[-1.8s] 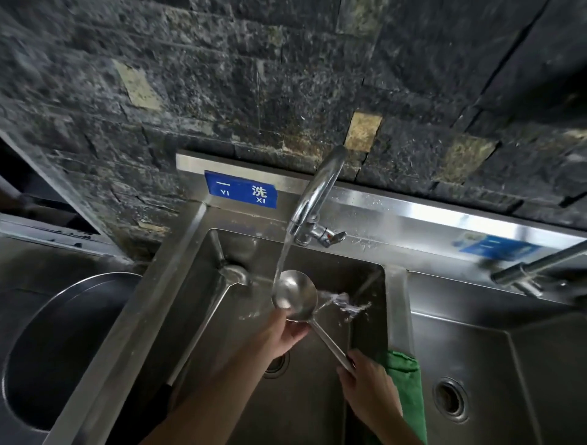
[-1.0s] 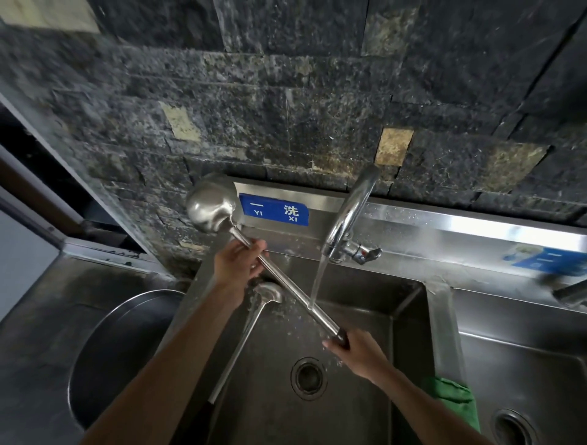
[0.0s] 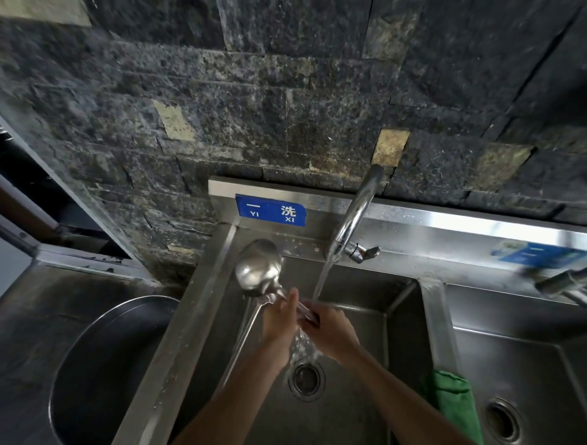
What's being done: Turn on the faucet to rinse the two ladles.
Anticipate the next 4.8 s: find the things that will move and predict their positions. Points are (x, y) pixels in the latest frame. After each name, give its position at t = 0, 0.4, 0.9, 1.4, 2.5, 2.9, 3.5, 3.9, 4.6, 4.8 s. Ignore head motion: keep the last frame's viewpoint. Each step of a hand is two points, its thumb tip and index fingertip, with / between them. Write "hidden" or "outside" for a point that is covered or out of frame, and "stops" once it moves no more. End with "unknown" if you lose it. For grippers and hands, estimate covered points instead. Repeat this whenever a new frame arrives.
steel ladle with brown wooden grip: (298, 307) (322, 325) (354, 372) (353, 368) (288, 285) (336, 349) (393, 390) (387, 392) (386, 398) (384, 394)
left hand: (293, 290)/(300, 301) (268, 283)/(270, 300) (317, 287)/(315, 302) (280, 292)/(283, 304) (261, 252)/(268, 252) (322, 328)/(330, 332) (392, 385)/(404, 391) (392, 393)/(407, 390) (389, 396)/(395, 400) (369, 391)/(370, 386)
right hand: (299, 319)/(294, 303) (301, 314)/(310, 319) (343, 372)/(354, 369) (344, 366)/(358, 370) (325, 339)/(334, 343) (336, 365)/(346, 376) (390, 387)/(389, 392) (368, 397)/(383, 391) (379, 400)/(386, 392) (383, 395)/(392, 388)

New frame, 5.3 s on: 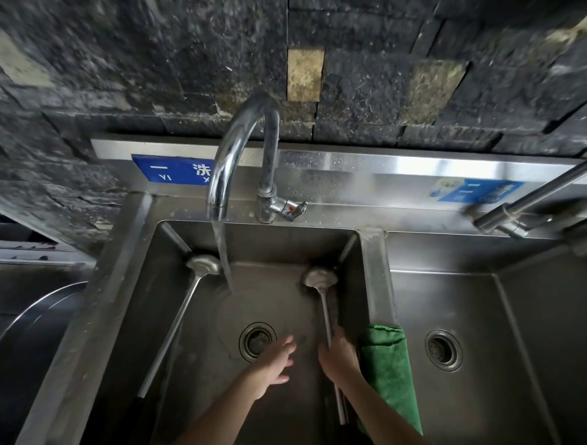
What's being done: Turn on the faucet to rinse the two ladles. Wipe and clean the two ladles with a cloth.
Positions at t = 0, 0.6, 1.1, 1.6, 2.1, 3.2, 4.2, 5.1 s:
green cloth: (391, 374) (391, 374) (391, 374) (391, 374) (391, 374) (398, 387) (390, 335) (333, 331)
left hand: (291, 344)/(292, 334) (215, 264)/(222, 265) (270, 208)/(267, 200) (266, 201)/(267, 203) (268, 206)/(262, 189) (385, 373)/(377, 370) (365, 328)/(351, 318) (309, 348)/(329, 366)
right hand: (323, 345)/(333, 330) (322, 269)/(329, 250) (300, 209)/(304, 199) (295, 204)/(297, 213) (291, 203)/(296, 210) (409, 372)/(403, 389) (407, 346)/(416, 334) (337, 350)/(334, 316)

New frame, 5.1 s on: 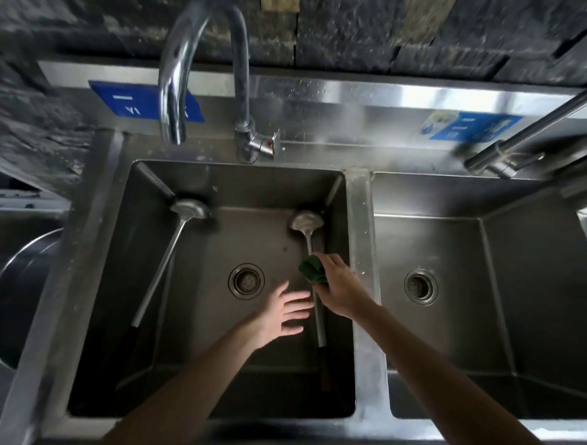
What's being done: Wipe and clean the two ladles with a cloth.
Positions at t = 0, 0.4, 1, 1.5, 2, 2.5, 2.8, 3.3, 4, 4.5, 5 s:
steel ladle with brown wooden grip: (316, 301) (316, 301) (273, 300) (254, 322) outside (175, 307) (221, 289) (246, 290) (235, 286) (231, 303) (245, 296)
green cloth: (314, 270) (310, 294) (276, 321) (217, 348) (287, 340) (292, 323) (292, 323) (298, 295) (292, 287) (298, 314) (292, 320)
left hand: (289, 284)/(309, 300) (333, 363)/(328, 366) (279, 357)/(274, 367) outside/(212, 421) outside (138, 439)/outside (188, 392)/(155, 430) (225, 365)/(208, 387) (218, 361)/(202, 381) (213, 383)/(186, 412) (224, 376)/(200, 400)
right hand: (316, 285)/(314, 255) (318, 303)/(309, 276) (272, 341)/(260, 307) (174, 444)/(163, 405) (269, 308)/(233, 319) (304, 317)/(288, 314) (309, 310)/(304, 306) (296, 306)/(306, 271) (285, 291)/(291, 273) (268, 305)/(280, 291) (280, 319)/(279, 315)

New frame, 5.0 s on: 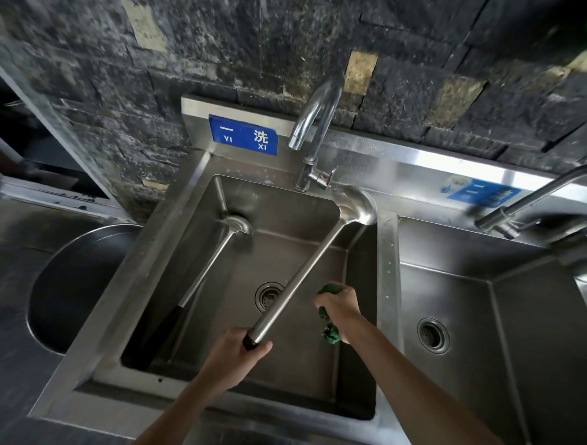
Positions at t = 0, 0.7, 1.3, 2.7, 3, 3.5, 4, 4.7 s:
steel ladle with brown wooden grip: (297, 281) (306, 271) (264, 287) (272, 277) (282, 281) (293, 309) (390, 203) (334, 299)
green cloth: (330, 312) (258, 314) (307, 229) (315, 232) (327, 231) (268, 336) (263, 398) hidden
left hand: (271, 344)/(251, 357) (262, 348)/(265, 349) (223, 362)/(186, 378) (226, 393)/(195, 392) (227, 405)/(193, 395) (323, 207)/(334, 253) (517, 28)/(518, 84) (454, 214)/(462, 207)
right hand: (320, 310)/(319, 305) (230, 335)/(240, 311) (288, 223)/(305, 226) (312, 246)/(293, 213) (314, 231)/(309, 218) (254, 319)/(247, 326) (241, 390)/(250, 387) unknown

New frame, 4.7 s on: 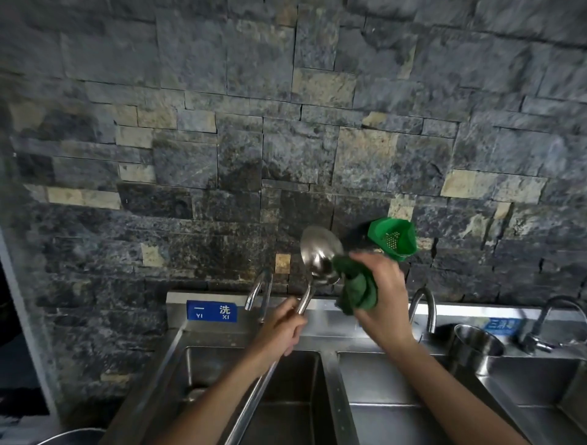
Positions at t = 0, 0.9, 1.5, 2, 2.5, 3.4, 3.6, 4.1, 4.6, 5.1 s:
steel ladle with brown wooden grip: (272, 367) (261, 286) (241, 282) (250, 286) (241, 282) (228, 331) (241, 345) (341, 388) (413, 419) outside
green cloth: (355, 284) (297, 234) (295, 226) (295, 177) (264, 210) (356, 263) (338, 357) outside outside outside
left hand: (306, 317)/(310, 314) (276, 285)/(279, 289) (263, 247)/(272, 272) (279, 244)/(277, 251) (273, 241)/(275, 237) (269, 256)/(269, 268) (281, 259)/(280, 268) (345, 306)/(349, 319) (406, 377)/(401, 381) outside
right hand: (346, 289)/(353, 257) (267, 236)/(286, 218) (298, 194)/(278, 197) (270, 183)/(296, 154) (261, 222)/(255, 200) (350, 280)/(355, 252) (335, 345)/(333, 326) (339, 385)/(335, 403) (406, 423)/(409, 430) outside

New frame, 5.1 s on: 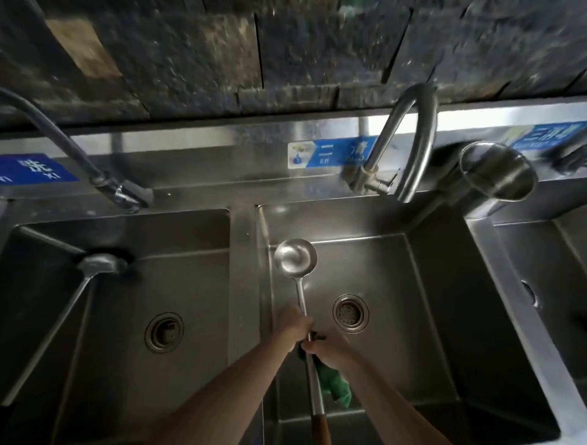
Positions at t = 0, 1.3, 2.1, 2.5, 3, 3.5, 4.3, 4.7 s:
steel ladle with brown wooden grip: (310, 353) (286, 358) stops
steel ladle with dark wooden grip: (48, 339) (48, 339) (35, 352) (58, 347) (60, 357) (12, 366) outside outside
green cloth: (332, 378) (315, 310) (32, 422) outside outside outside outside hidden
left hand: (313, 325)/(309, 328) (284, 276)/(295, 279) outside outside outside outside outside unknown
right hand: (305, 349)/(304, 348) (308, 297)/(301, 277) (16, 415)/(31, 407) outside outside outside (33, 385)/outside unknown

